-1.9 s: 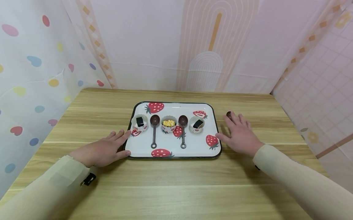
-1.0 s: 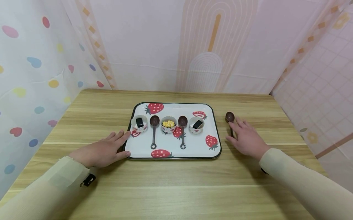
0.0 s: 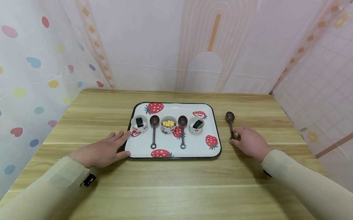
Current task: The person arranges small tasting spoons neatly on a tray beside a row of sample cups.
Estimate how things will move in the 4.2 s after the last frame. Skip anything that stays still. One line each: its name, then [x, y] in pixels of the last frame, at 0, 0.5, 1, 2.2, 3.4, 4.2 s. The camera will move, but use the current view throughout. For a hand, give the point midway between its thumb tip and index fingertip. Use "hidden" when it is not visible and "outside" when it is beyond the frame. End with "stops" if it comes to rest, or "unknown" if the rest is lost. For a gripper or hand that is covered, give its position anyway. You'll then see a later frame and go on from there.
small brown spoon: [231, 126] [231, 125] [230, 125] [227, 124] [224, 123] [224, 119]

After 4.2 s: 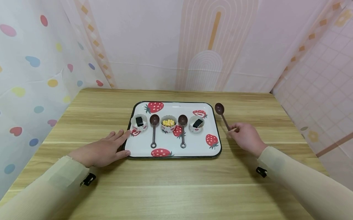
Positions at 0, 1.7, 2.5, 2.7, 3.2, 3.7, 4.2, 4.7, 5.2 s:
small brown spoon: [224, 118] [210, 126] [207, 129] stops
right hand: [219, 131] [204, 140] [200, 142] stops

